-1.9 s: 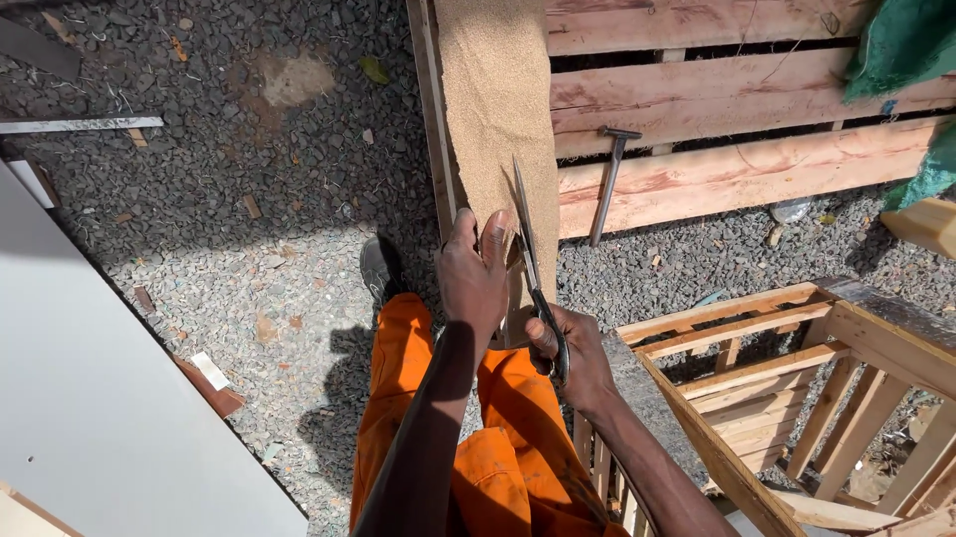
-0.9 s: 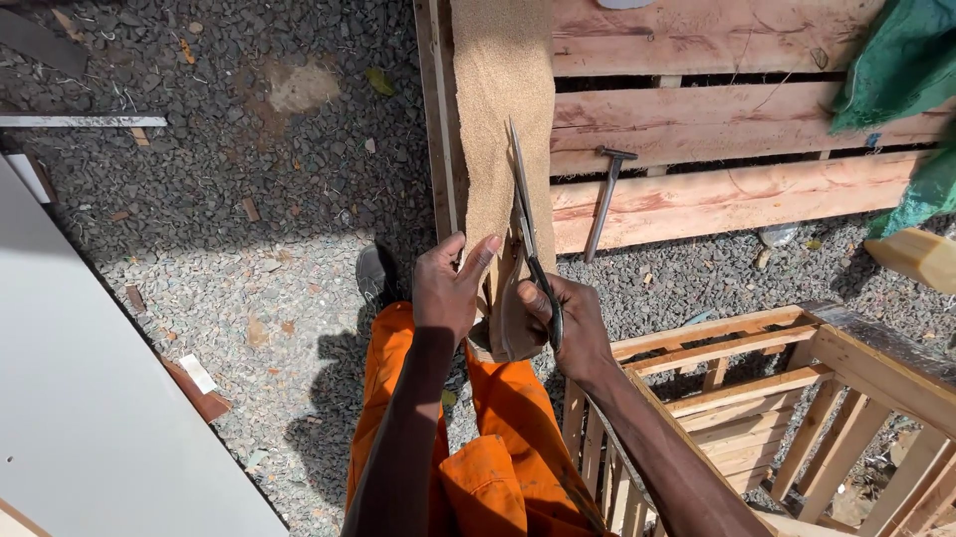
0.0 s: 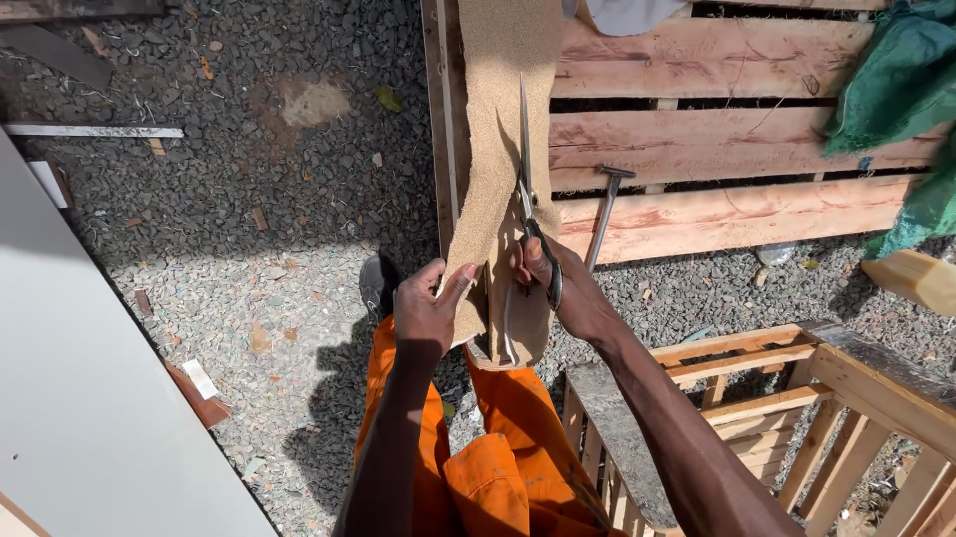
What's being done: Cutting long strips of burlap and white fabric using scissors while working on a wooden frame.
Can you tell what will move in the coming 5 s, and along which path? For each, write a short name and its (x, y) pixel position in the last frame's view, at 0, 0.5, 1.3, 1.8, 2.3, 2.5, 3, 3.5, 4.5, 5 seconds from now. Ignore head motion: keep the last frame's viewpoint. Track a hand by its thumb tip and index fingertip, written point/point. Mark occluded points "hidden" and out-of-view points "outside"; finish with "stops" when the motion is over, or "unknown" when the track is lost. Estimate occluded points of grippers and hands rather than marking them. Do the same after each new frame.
large black-handled scissors: (529, 209) (524, 196) (526, 191) (521, 146) (523, 89) (525, 75) (512, 34) outside outside outside
tan burlap sheet with white backing: (511, 104) (508, 75) (493, 13) outside outside outside outside outside outside outside
long narrow burlap strip: hidden hidden hidden hidden (468, 121) (456, 106) (428, 78) (426, 83) (386, 49) (367, 58)
left hand: (475, 265)/(457, 297) (459, 197)/(442, 185) (489, 125)/(476, 143) (484, 114)/(454, 131) (464, 111)/(441, 124) (452, 96)/(427, 111) (410, 92)/(402, 112) (398, 114)/(385, 127) (350, 124)/(348, 138) (340, 148)/(339, 152)
right hand: (527, 239)/(522, 280) (509, 234)/(528, 273) (515, 231)/(529, 271) (518, 181)/(517, 223) (517, 127)/(498, 168) (515, 115)/(526, 171) (512, 68)/(507, 130) (520, 24)/(496, 94) outside/(492, 7) outside

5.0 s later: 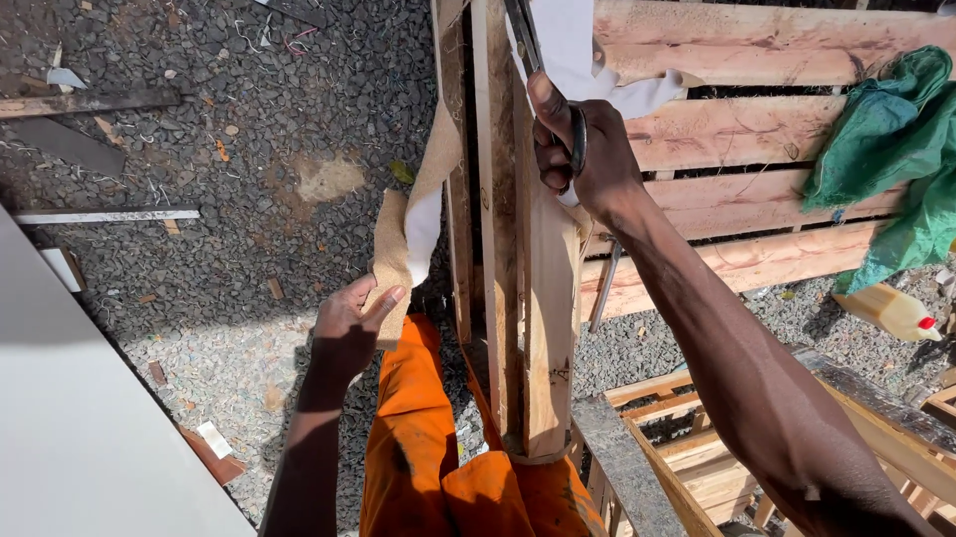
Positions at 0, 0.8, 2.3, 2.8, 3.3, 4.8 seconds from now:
large black-handled scissors: (538, 67) (707, 329) (807, 293) outside outside (555, 535)
tan burlap sheet with white backing: (568, 52) (568, 52) hidden hidden (890, 367) (525, 313)
left hand: (400, 293)/(389, 280) outside unknown
right hand: (539, 76)/(559, 139) (715, 368)/(665, 391) (734, 310)/(775, 299) unknown

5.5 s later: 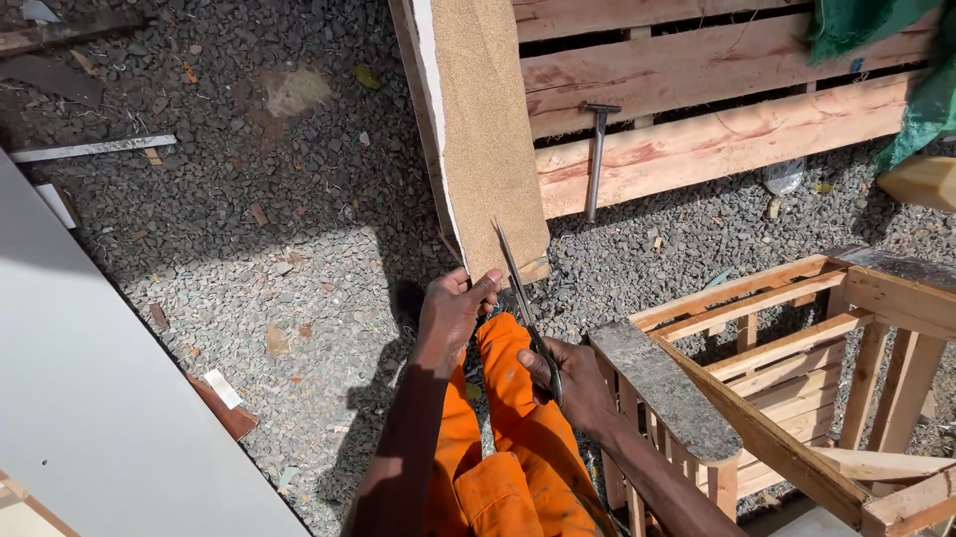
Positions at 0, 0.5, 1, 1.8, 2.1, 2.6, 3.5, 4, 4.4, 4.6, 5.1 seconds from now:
large black-handled scissors: (526, 313) (527, 293) (528, 259) (508, 271) (505, 269) (502, 274) (517, 270) (530, 240) (522, 228) (512, 231) (492, 245)
tan burlap sheet with white backing: (485, 134) (492, 136) (498, 132) (507, 161) (502, 120) outside (471, 88) (492, 88) (498, 79) (496, 87) (516, 102)
left hand: (499, 274)/(489, 282) (497, 284)/(468, 281) (498, 292)/(480, 300) outside outside outside (487, 196)/(450, 208) (503, 200)/(488, 237) (492, 214)/(483, 241) (486, 234)/(471, 262) (540, 1)/outside
right hand: (523, 353)/(539, 387) (526, 315)/(529, 348) (523, 279)/(522, 316) (494, 303)/(513, 323) (492, 302)/(507, 330) (488, 309)/(501, 326) (520, 304)/(514, 326) (537, 279)/(548, 320) (530, 259)/(519, 298) (518, 240)/(477, 268) (497, 296)/(468, 280)

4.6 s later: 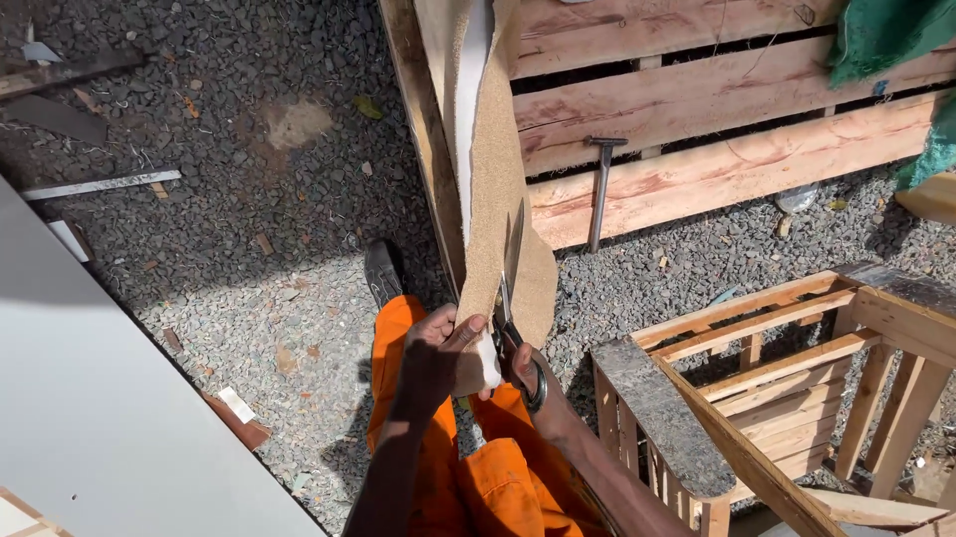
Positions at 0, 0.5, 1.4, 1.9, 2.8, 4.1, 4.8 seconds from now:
large black-handled scissors: (508, 316) (489, 315) (493, 312) (501, 313) (499, 291) (500, 271) (516, 261)
tan burlap sheet with white backing: (493, 172) (513, 188) (480, 149) (487, 142) (503, 172) outside (446, 54)
left hand: (483, 318)/(468, 345) (538, 88)/(482, 41) (423, 9)/(383, 10) (482, 230)/(474, 254) (468, 263)/(446, 256) outside (475, 238)/(466, 251)
right hand: (512, 334)/(474, 347) (494, 366)/(466, 354) (488, 356)/(484, 371) (521, 365)/(482, 333) (496, 325)/(501, 371) (483, 306)/(490, 340) (514, 295)/(531, 334)

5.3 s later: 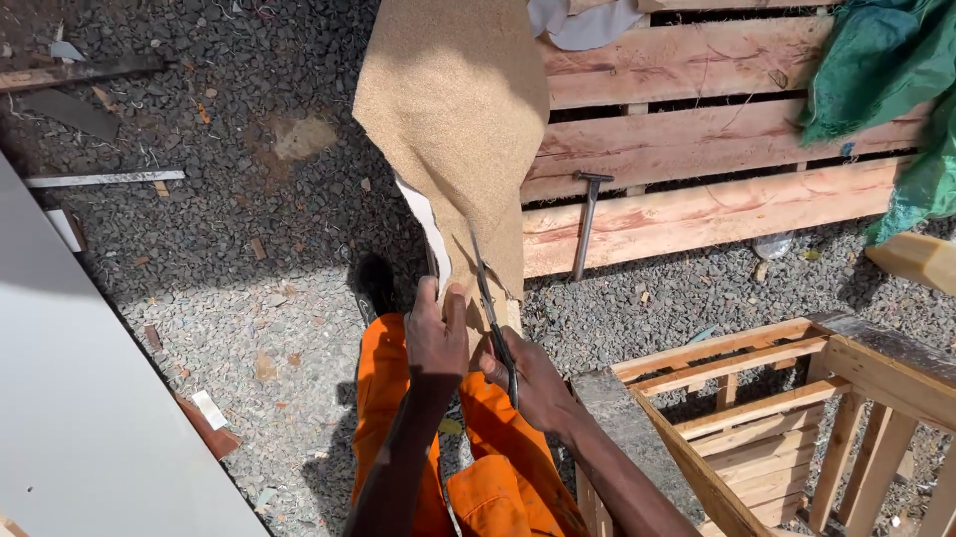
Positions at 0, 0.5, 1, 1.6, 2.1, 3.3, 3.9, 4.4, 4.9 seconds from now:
large black-handled scissors: (490, 313) (483, 300) (450, 308) (440, 319) (443, 312) (445, 305) (496, 285) (502, 238) (496, 268)
tan burlap sheet with white backing: (456, 127) (464, 138) (475, 163) (491, 172) (498, 179) (464, 133) (512, 77) (455, 61) (473, 71)
left hand: (455, 289)/(447, 290) (440, 312)/(443, 317) (417, 347)/(418, 384) (388, 361)/(371, 384) (461, 90)/(477, 100) (398, 3)/outside outside (472, 215)/(418, 200) (427, 189)/(428, 179)
right hand: (488, 348)/(499, 377) (480, 329)/(469, 348) (443, 341)/(445, 364) (423, 338)/(430, 382) (418, 342)/(443, 383) (445, 366)/(443, 371) (476, 338)/(477, 334) (486, 269)/(503, 308) (490, 304)/(505, 338)

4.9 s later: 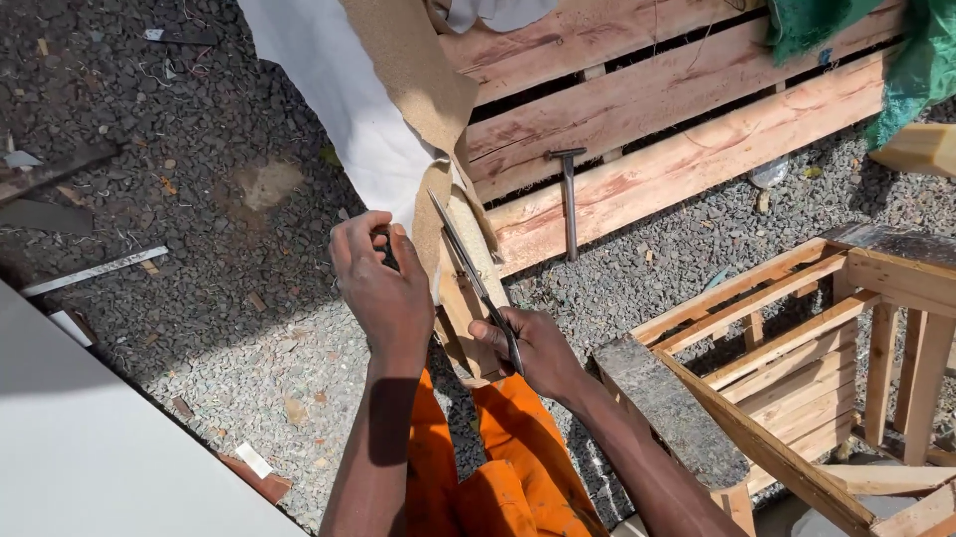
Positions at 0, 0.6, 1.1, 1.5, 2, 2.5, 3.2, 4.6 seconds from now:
large black-handled scissors: (478, 286) (512, 296) (500, 271) (515, 324) (477, 257) (467, 250) (456, 249) (479, 245)
tan burlap sheet with white backing: (400, 104) (424, 107) (382, 117) (387, 128) (394, 138) (387, 150) (405, 149) (390, 130)
left hand: (386, 232)/(384, 222) (381, 44)/(358, 79) (439, 233)/(376, 232) (435, 302)/(415, 289) (454, 332)/(429, 303) (446, 355)/(453, 345) (441, 393)/(427, 406) (442, 232)/(399, 230)
right hand: (480, 324)/(503, 354) (480, 353)/(497, 368) (470, 301)/(489, 328) (527, 356)/(533, 388) (480, 295)/(510, 325) (470, 288)/(506, 316) (452, 283)/(472, 291) (496, 289)/(492, 300)

